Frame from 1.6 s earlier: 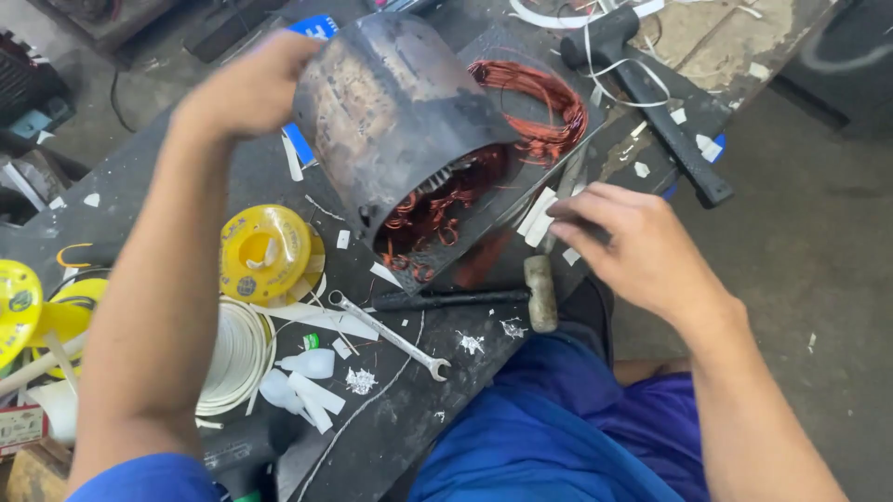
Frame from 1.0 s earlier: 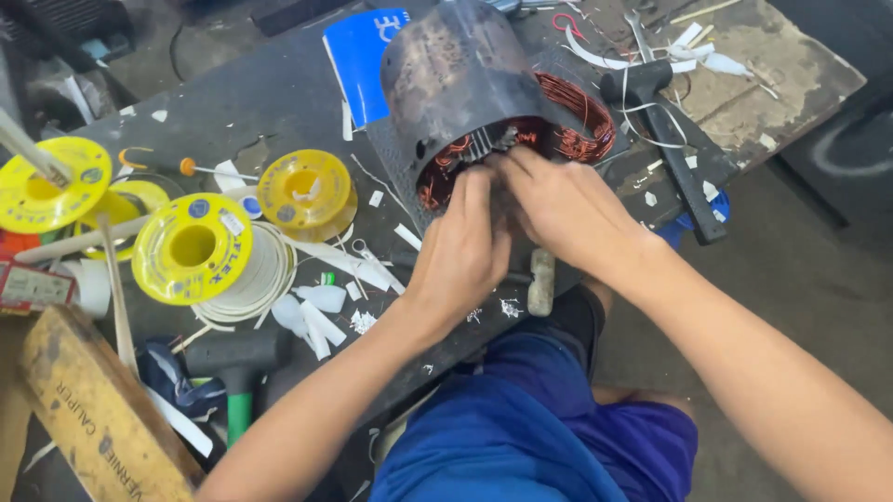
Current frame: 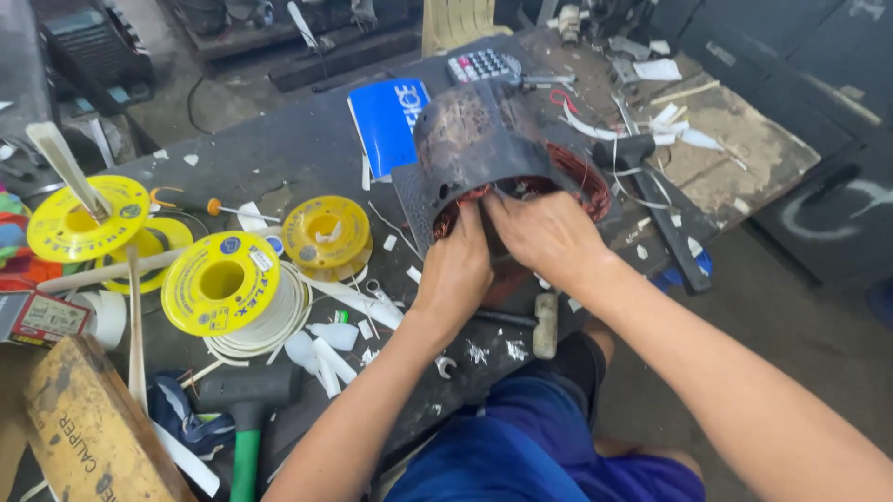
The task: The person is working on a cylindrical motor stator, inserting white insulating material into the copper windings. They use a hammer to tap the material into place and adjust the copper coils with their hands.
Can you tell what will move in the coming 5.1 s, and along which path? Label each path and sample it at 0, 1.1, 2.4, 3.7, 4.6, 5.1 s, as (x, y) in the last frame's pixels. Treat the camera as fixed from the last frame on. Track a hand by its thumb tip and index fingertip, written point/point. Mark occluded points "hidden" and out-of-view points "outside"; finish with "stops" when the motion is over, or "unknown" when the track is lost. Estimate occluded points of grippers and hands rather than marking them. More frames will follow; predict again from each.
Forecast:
cylindrical motor stator with copper windings: (483, 153) (482, 166) (482, 166) (482, 166) (591, 142) (573, 128)
dark rectangular turntable plate: (502, 202) (502, 202) (502, 202) (502, 202) (518, 191) (517, 187)
flat steel strip: (590, 248) (590, 248) (590, 248) (590, 248) (590, 248) (612, 289)
left hand: (474, 257)/(473, 206) (476, 279)/(476, 251) (421, 218)/(393, 171) (580, 282)/(574, 225) (650, 131)/(646, 91) (610, 108)/(608, 77)
right hand: (503, 214)/(496, 211) (545, 250)/(551, 227) (554, 287)/(573, 267) (627, 234)/(639, 214) (486, 241)/(521, 201) (626, 313)/(636, 310)

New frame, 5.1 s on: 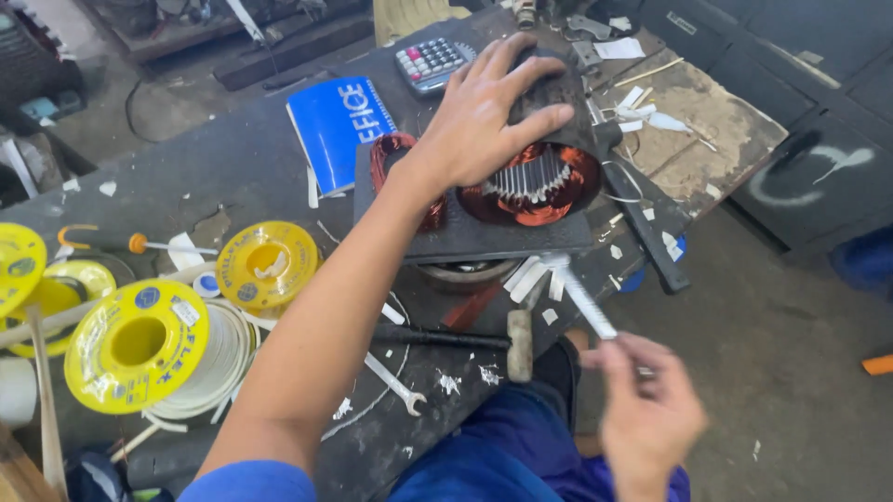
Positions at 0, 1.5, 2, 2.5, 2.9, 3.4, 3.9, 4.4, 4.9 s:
flat steel strip: (586, 304) (541, 289) stops
left hand: (568, 111)/(564, 72) (491, 213)/(525, 164) (490, 212)/(522, 160) (491, 218)/(539, 163) (513, 200)/(533, 172) (503, 227)/(540, 178) (520, 223)/(470, 191) (502, 195)/(474, 186) (475, 295)/(469, 270)
right hand: (602, 334)/(612, 330) (530, 219)/(531, 195) (528, 206)/(524, 193) (531, 209)/(527, 201) (530, 197)/(525, 190) (535, 209)/(525, 195) (544, 188)/(571, 182) (520, 198)/(560, 195) (533, 355)/(548, 322)

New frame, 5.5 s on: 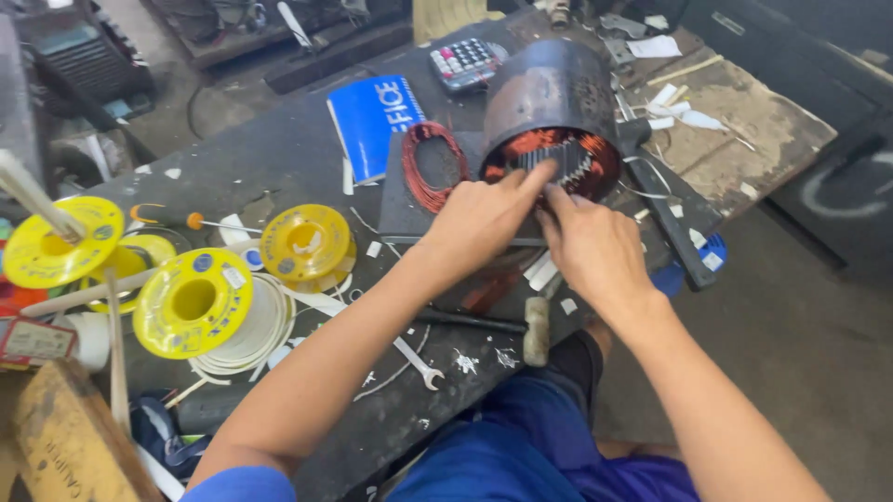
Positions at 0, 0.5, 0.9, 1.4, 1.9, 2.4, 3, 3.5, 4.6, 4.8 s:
small mallet with pale head and black handle: (495, 325) (495, 325) (495, 325) (508, 328) (598, 257) (559, 206) (566, 208) (568, 194) (556, 201) (549, 205)
left hand: (514, 196)/(550, 167) (536, 188)/(559, 163) (502, 263)/(528, 227) (484, 327)/(478, 322) (523, 215)/(498, 190) (521, 188)/(474, 133) (512, 199)/(476, 132) (510, 213)/(475, 132) (516, 190)/(476, 136) (516, 193)/(478, 135)
right hand: (543, 216)/(549, 196) (566, 204)/(572, 220) (561, 273)/(570, 241) (506, 393)/(504, 385) (583, 304)/(597, 269) (565, 259)/(579, 213) (576, 264)/(585, 218) (579, 258)/(585, 209) (577, 260)/(577, 205) (574, 261)/(570, 208)

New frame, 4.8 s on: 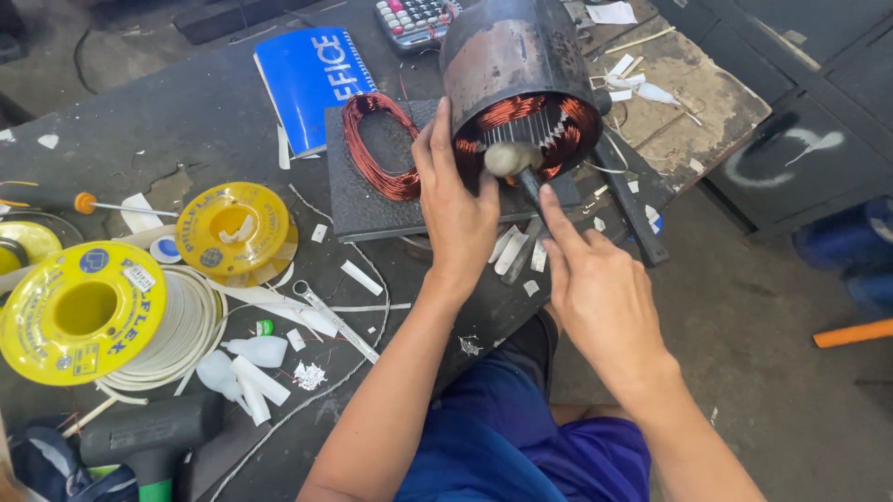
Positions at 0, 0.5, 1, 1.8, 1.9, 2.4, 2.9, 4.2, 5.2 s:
cylindrical motor stator with copper windings: (519, 86) (512, 87) (518, 81) (518, 81) (518, 81) (518, 81) (518, 81) (518, 81) (526, 108)
small mallet with pale head and black handle: (530, 184) (604, 230) (517, 305) (524, 172) (520, 176) (528, 171) (542, 305) (569, 276) (459, 308)
left hand: (484, 167)/(442, 99) (482, 164)/(435, 102) (486, 205)/(492, 170) (471, 197)/(494, 169) (472, 196)/(493, 167) (458, 194)/(466, 167) (448, 189)/(443, 171) (450, 194)/(434, 152) (496, 222)/(481, 183)
right hand: (550, 244)/(546, 186) (593, 290)/(611, 232) (521, 347)/(525, 302) (521, 221)/(533, 179) (521, 223)/(534, 180) (522, 232)/(534, 192) (537, 347)/(541, 305) (564, 309)/(567, 272) (584, 210)/(593, 175)

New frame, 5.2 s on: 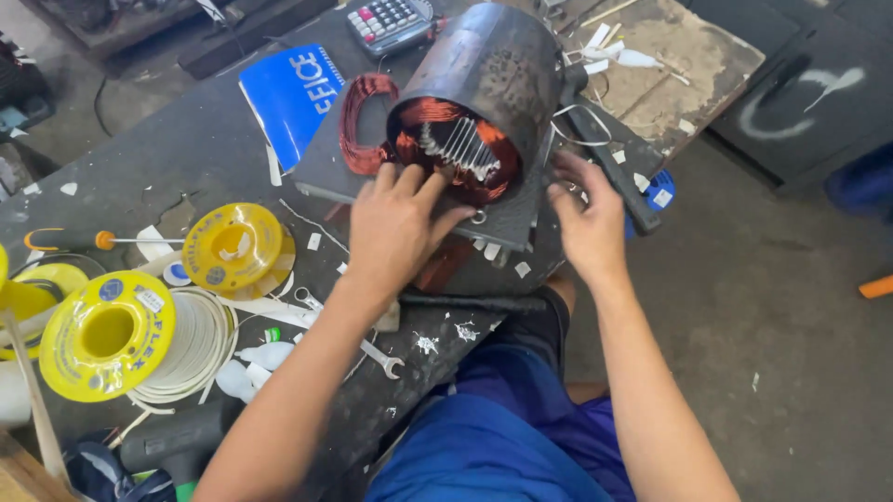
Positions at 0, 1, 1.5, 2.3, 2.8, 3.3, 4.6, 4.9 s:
cylindrical motor stator with copper windings: (474, 105) (384, 153) (384, 153) (362, 134) (367, 135) (364, 127) (351, 140) (351, 133)
small mallet with pale head and black handle: (440, 303) (421, 306) (382, 315) (356, 327) (356, 327) (356, 327) (372, 223) (359, 225)
left hand: (465, 217)/(446, 181) (308, 266)/(301, 254) (471, 276)/(411, 207) (401, 245)/(373, 187) (395, 243)/(375, 193) (389, 246)/(377, 194) (340, 217)/(291, 191) (341, 215)/(289, 190)
right hand: (553, 194)/(558, 159) (459, 317)/(458, 292) (463, 326)/(462, 302) (401, 206)/(391, 185) (396, 199)/(399, 190) (390, 230)/(390, 203) (415, 255)/(419, 209) (401, 258)/(403, 210)

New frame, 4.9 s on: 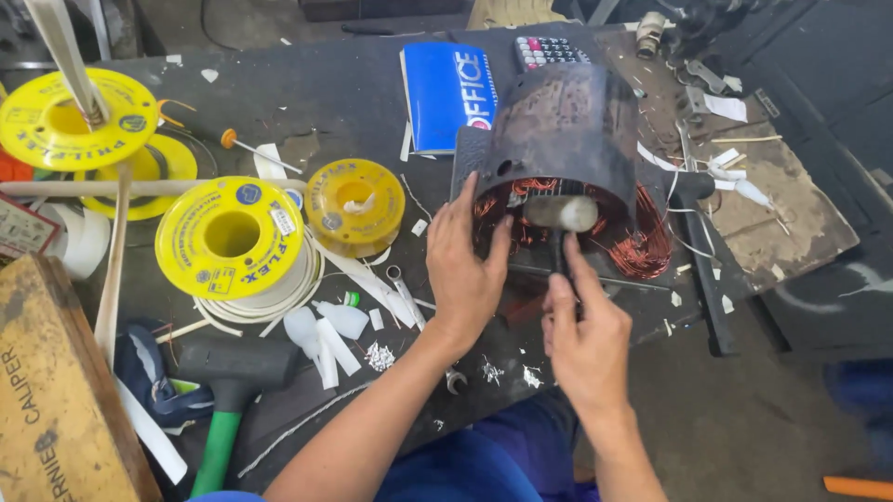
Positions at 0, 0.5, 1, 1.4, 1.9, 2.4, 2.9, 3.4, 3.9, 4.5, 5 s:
small mallet with pale head and black handle: (561, 244) (569, 245) (566, 239) (546, 248) (579, 260) (560, 285) (502, 370) (509, 352) (494, 355) stops
left hand: (506, 220)/(473, 177) (521, 231)/(471, 177) (517, 231)/(471, 178) (514, 235)/(467, 177) (515, 231)/(468, 179) (512, 239)/(469, 184) (552, 259)/(541, 222) (545, 257)/(539, 219) (546, 195)/(548, 184) (560, 178)/(555, 183) (572, 167)/(568, 172)
right hand: (555, 286)/(568, 241) (577, 292)/(579, 245) (573, 288)/(573, 234) (554, 286)/(560, 249) (579, 300)/(586, 257) (562, 327)/(564, 275) (530, 374)/(521, 354) (528, 357)/(533, 334) (550, 271)/(547, 267) (539, 240)/(544, 240) (568, 248)/(559, 247)

